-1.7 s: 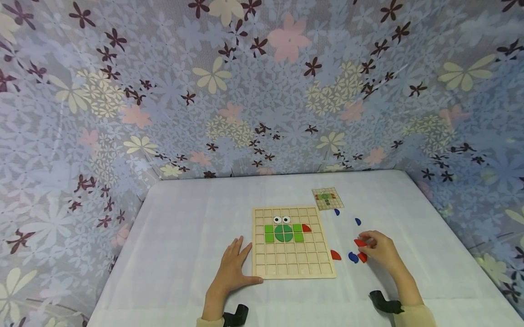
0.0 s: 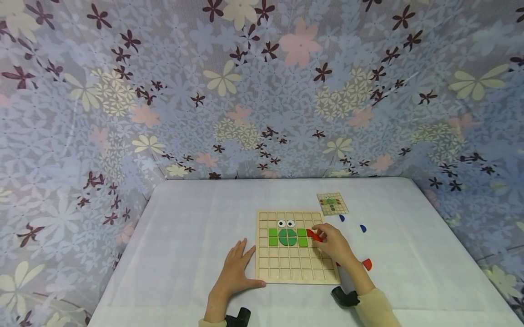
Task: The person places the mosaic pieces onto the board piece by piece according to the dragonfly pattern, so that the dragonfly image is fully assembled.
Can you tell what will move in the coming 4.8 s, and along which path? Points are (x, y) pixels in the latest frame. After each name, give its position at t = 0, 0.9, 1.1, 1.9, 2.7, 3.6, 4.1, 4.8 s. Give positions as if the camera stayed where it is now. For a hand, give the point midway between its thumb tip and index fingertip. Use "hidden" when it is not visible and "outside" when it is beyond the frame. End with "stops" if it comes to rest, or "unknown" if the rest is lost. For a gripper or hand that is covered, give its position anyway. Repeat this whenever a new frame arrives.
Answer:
red quarter-circle piece: (368, 264) (368, 264) (368, 264) (368, 264) (368, 264) (363, 254) (362, 253) (339, 229)
right hand: (318, 234) (313, 238) (313, 238) (339, 231) (370, 250) (367, 249) (368, 248) (344, 225)

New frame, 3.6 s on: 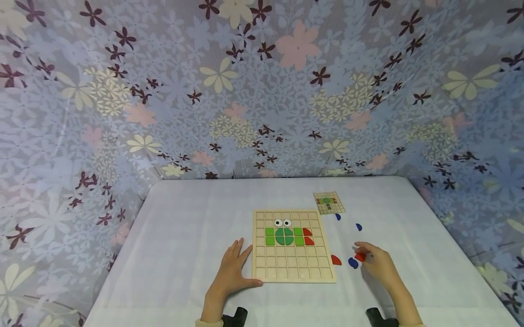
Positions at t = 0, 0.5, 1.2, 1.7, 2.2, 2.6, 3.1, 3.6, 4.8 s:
red quarter-circle piece: (360, 257) (360, 256) (336, 232) (298, 222) (269, 224) (259, 229) (258, 230) (259, 231) (263, 226)
right hand: (364, 252) (365, 251) (342, 228) (302, 217) (273, 220) (263, 225) (263, 226) (263, 226) (268, 219)

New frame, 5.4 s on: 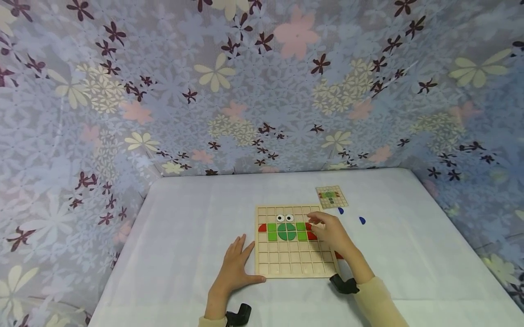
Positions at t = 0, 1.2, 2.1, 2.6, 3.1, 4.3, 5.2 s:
red quarter-circle piece: (339, 255) (339, 253) (347, 246) (347, 245) (331, 232) (264, 233) (262, 237)
right hand: (314, 221) (338, 247) (350, 241) (353, 240) (338, 226) (272, 226) (268, 231)

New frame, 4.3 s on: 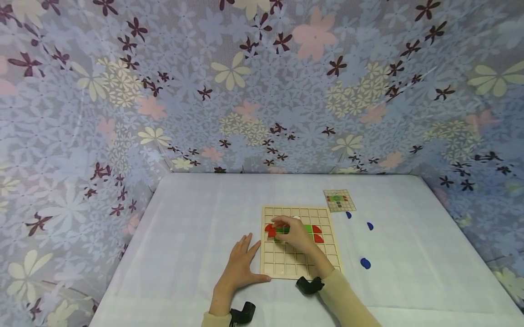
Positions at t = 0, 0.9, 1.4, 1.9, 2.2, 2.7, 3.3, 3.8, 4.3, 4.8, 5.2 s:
blue semicircle piece: (349, 215) (349, 215) (349, 215) (349, 215) (349, 215) (349, 216) (350, 217) (340, 216) (317, 230) (301, 245) (299, 247)
right hand: (279, 227) (275, 231) (289, 223) (328, 214) (345, 213) (352, 213) (352, 215) (342, 212) (319, 227) (302, 242) (300, 245)

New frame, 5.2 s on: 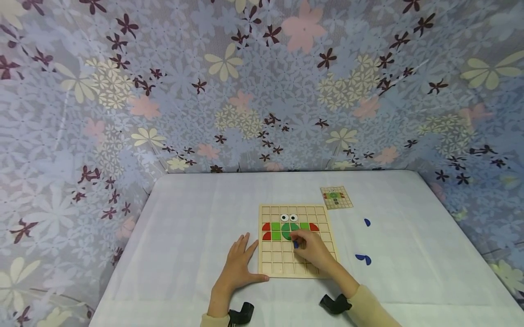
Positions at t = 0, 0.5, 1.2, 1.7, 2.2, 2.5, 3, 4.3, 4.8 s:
blue semicircle piece: (368, 260) (368, 260) (368, 260) (368, 260) (365, 260) (363, 257) (347, 246) (299, 248) (299, 252)
right hand: (297, 242) (300, 237) (356, 232) (368, 254) (367, 256) (365, 254) (349, 241) (300, 246) (300, 249)

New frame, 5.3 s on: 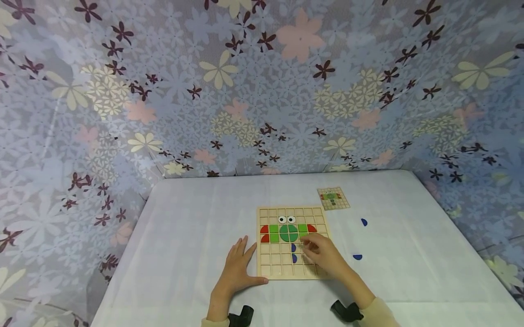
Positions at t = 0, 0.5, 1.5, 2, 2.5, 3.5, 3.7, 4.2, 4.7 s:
blue semicircle piece: (364, 222) (363, 223) (360, 225) (360, 225) (358, 226) (325, 220) (314, 221) (292, 233) (285, 242)
right hand: (308, 244) (356, 223) (366, 220) (362, 221) (363, 222) (331, 217) (321, 218) (296, 230) (290, 238)

